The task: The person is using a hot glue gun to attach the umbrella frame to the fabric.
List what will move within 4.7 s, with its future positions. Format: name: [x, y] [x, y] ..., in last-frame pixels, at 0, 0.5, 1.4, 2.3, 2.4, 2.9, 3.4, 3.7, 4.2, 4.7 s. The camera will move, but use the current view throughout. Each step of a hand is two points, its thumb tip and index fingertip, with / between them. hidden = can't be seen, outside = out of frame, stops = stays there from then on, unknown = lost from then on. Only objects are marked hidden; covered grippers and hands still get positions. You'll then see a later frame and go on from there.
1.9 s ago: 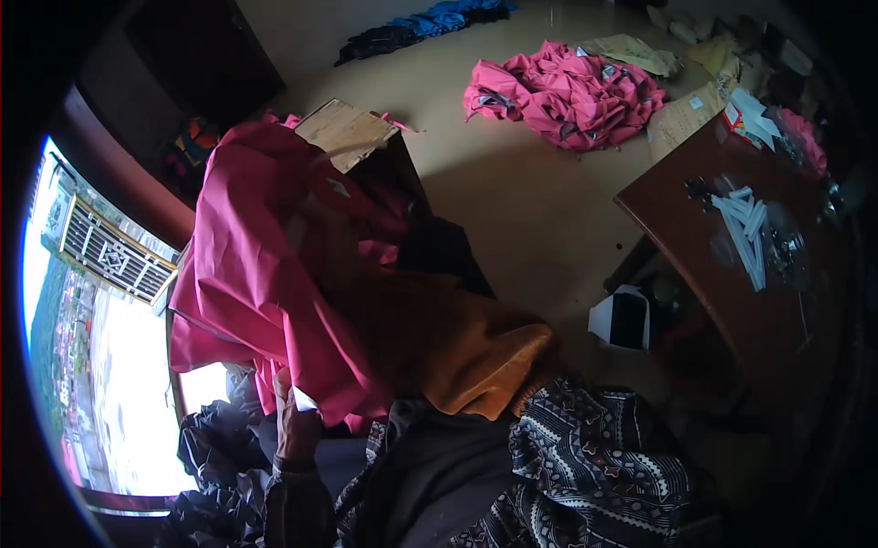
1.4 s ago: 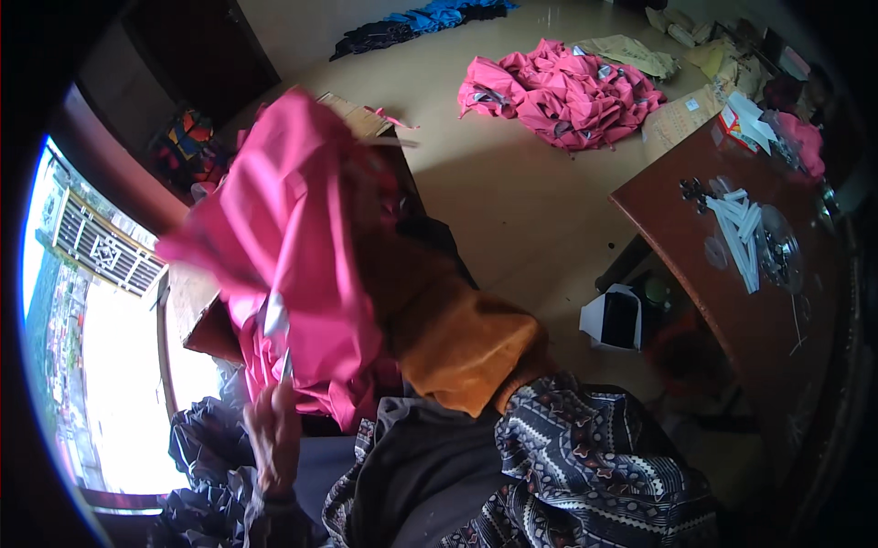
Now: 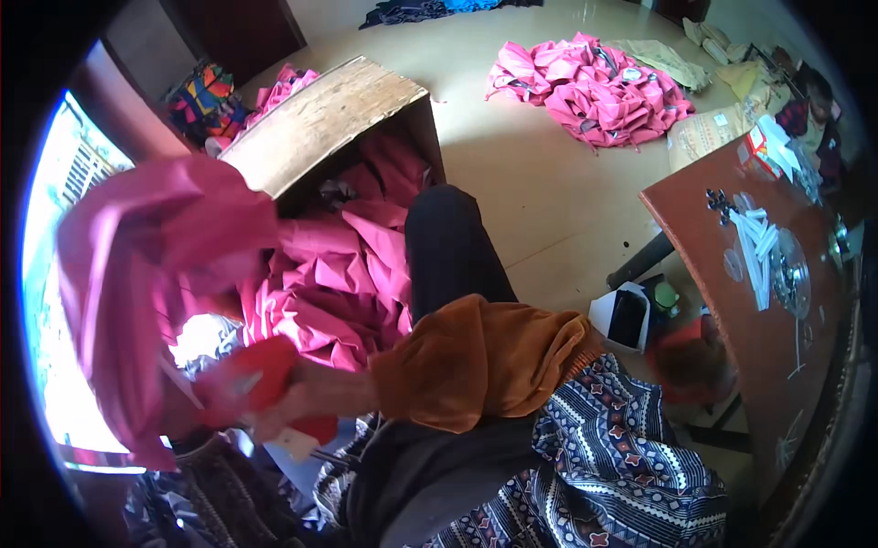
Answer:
pink umbrella with silver lining: [151, 267] [131, 254] [87, 267] [44, 324] [46, 323] [55, 322] [44, 248] [187, 219] [276, 276] [273, 277]
red and white glue gun: [261, 386] [241, 417] [260, 455] [285, 536] [302, 533] [333, 505] [268, 325] [332, 328] [402, 356] [403, 364]
left hand: [171, 309]/[184, 312] [123, 287]/[132, 292] [91, 278]/[114, 284] unknown
right hand: [250, 392]/[238, 379] [253, 452]/[252, 453] [271, 496]/[267, 483] outside outside outside/[337, 538] [270, 375]/[250, 363] [319, 348]/[316, 336] [394, 387]/[388, 362] [395, 392]/[397, 368]

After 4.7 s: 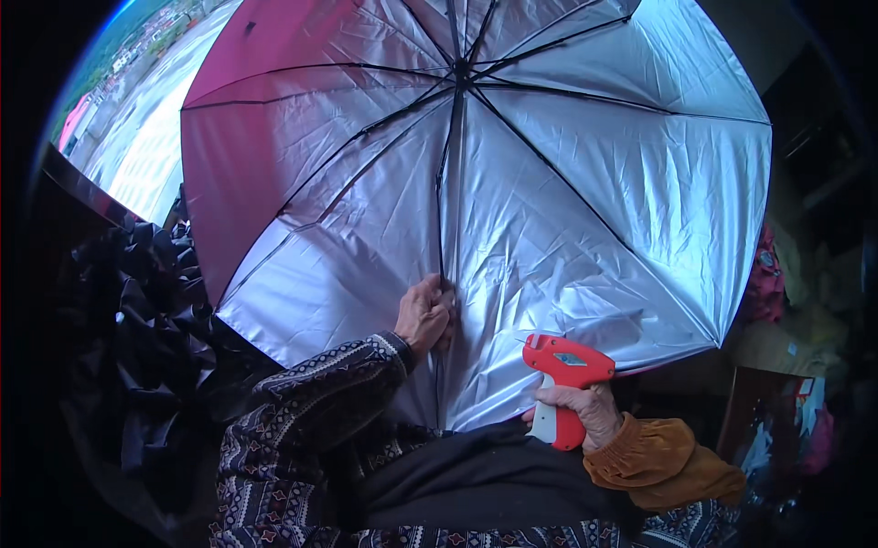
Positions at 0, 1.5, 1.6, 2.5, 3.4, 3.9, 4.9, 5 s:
pink umbrella with silver lining: [466, 171] [475, 253] [474, 253] [469, 254] [492, 163] [487, 165] stops
red and white glue gun: [565, 375] [513, 320] [514, 320] [510, 310] [521, 196] stops
left hand: [442, 304]/[454, 295] [468, 300]/[467, 302] [468, 300]/[469, 305] [465, 304]/[461, 313] [472, 189]/[473, 205] [475, 190]/[476, 200] stops
right hand: [544, 395]/[546, 369] [498, 327]/[486, 336] [498, 326]/[486, 335] [491, 324]/[489, 331] [503, 199]/[496, 204] stops

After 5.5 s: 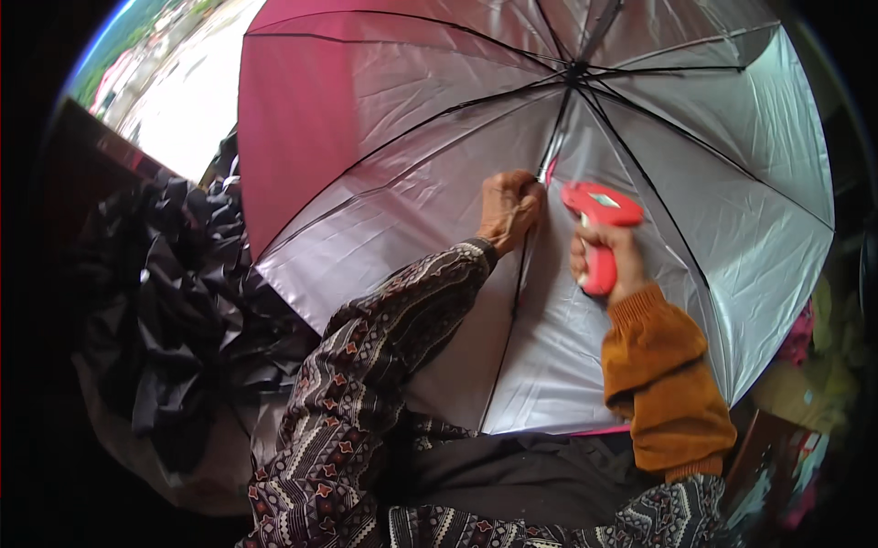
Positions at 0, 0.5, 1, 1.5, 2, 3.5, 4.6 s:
pink umbrella with silver lining: [535, 164] [552, 142] [530, 226] [512, 241] [507, 246] [528, 146] [524, 154]
red and white glue gun: [599, 222] [614, 181] [595, 287] [537, 320] [543, 316] [563, 185] [568, 178]
left hand: [534, 192]/[532, 187] [403, 166]/[395, 171] [509, 293]/[507, 307] [492, 298]/[483, 319] [492, 296]/[483, 310] [517, 173]/[520, 184] [518, 168]/[519, 178]
right hand: [585, 230]/[580, 236] [596, 187]/[594, 179] [578, 295]/[567, 303] [520, 342]/[508, 349] [526, 328]/[513, 332] [542, 188]/[536, 197] [554, 186]/[541, 190]

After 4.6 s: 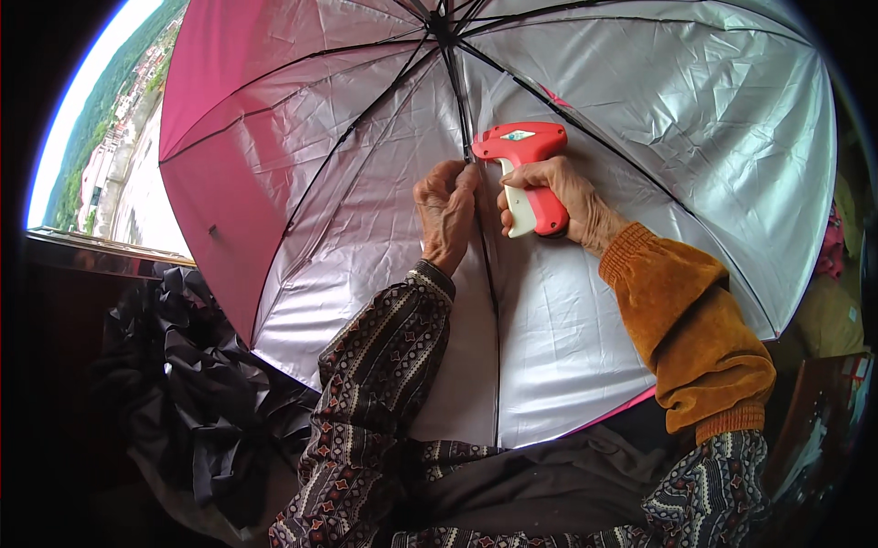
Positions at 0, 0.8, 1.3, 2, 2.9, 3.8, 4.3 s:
pink umbrella with silver lining: [473, 151] [451, 154] [507, 118] [500, 227] [503, 239] [499, 152] [498, 130]
red and white glue gun: [524, 162] [539, 218] [622, 115] [546, 299] [551, 314] [586, 276] [543, 165]
left hand: [471, 168]/[477, 177] [383, 177]/[371, 166] [448, 236]/[446, 247] [502, 289]/[496, 312] [497, 290]/[507, 309] [492, 275]/[495, 283] [499, 161]/[506, 181]
right hand: [511, 177]/[502, 184] [525, 237]/[526, 238] [607, 132]/[607, 135] [529, 321]/[525, 330] [541, 323]/[525, 327] [568, 289]/[556, 289] [522, 177]/[518, 180]

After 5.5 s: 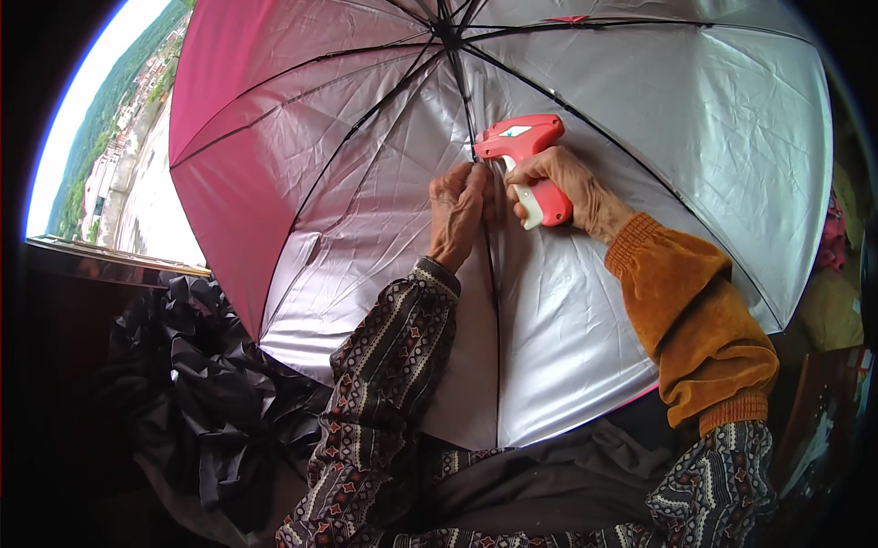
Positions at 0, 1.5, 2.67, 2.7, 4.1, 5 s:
pink umbrella with silver lining: [473, 151] [472, 126] [479, 253] [480, 253] [471, 144] [471, 138]
red and white glue gun: [525, 155] [634, 108] [531, 321] [531, 322] [532, 155] [515, 160]
left hand: [484, 166]/[490, 189] [487, 271]/[494, 274] [487, 298]/[487, 323] [487, 298]/[487, 323] [464, 183]/[463, 189] [464, 166]/[470, 172]
right hand: [514, 177]/[511, 186] [614, 140]/[618, 142] [513, 339]/[507, 348] [512, 339]/[507, 348] [508, 166]/[506, 170] [504, 170]/[488, 174]

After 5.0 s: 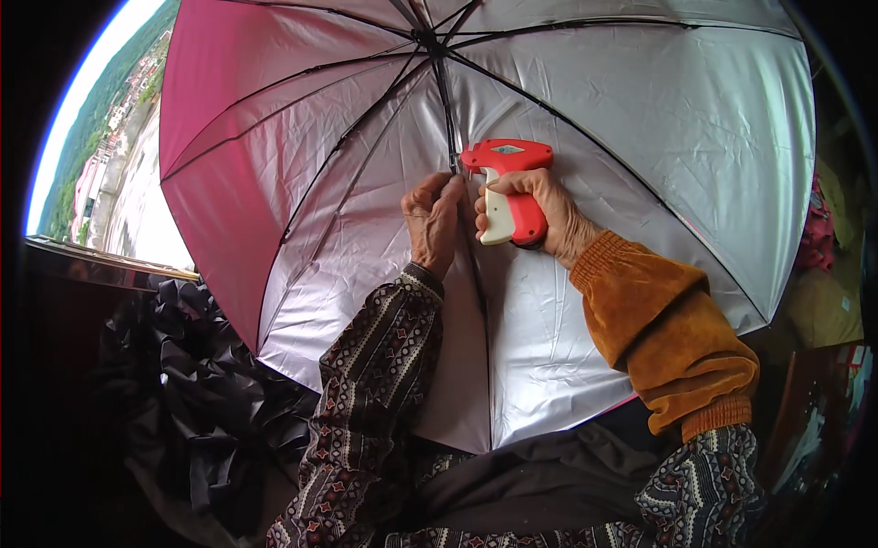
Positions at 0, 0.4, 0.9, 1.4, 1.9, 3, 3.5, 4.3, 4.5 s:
pink umbrella with silver lining: [466, 151] [467, 155] [460, 159] [460, 151] [472, 151] [484, 233] [490, 240] [505, 158] [501, 145]
red and white glue gun: [509, 175] [507, 174] [508, 163] [477, 228] [634, 154] [538, 309] [540, 314] [581, 316] [583, 209]
left hand: [459, 180]/[464, 184] [459, 180]/[465, 183] [464, 181]/[469, 193] [290, 243]/[282, 234] [481, 290]/[481, 309] [495, 293]/[495, 308] [496, 293]/[497, 309] [496, 320]/[491, 328] [491, 191]/[490, 193]
right hand: [499, 185]/[481, 188] [492, 187]/[480, 189] [494, 179]/[495, 187] [461, 248]/[457, 244] [614, 166]/[608, 170] [521, 335]/[517, 341] [526, 322]/[512, 335] [559, 333]/[550, 334] [560, 221]/[552, 222]

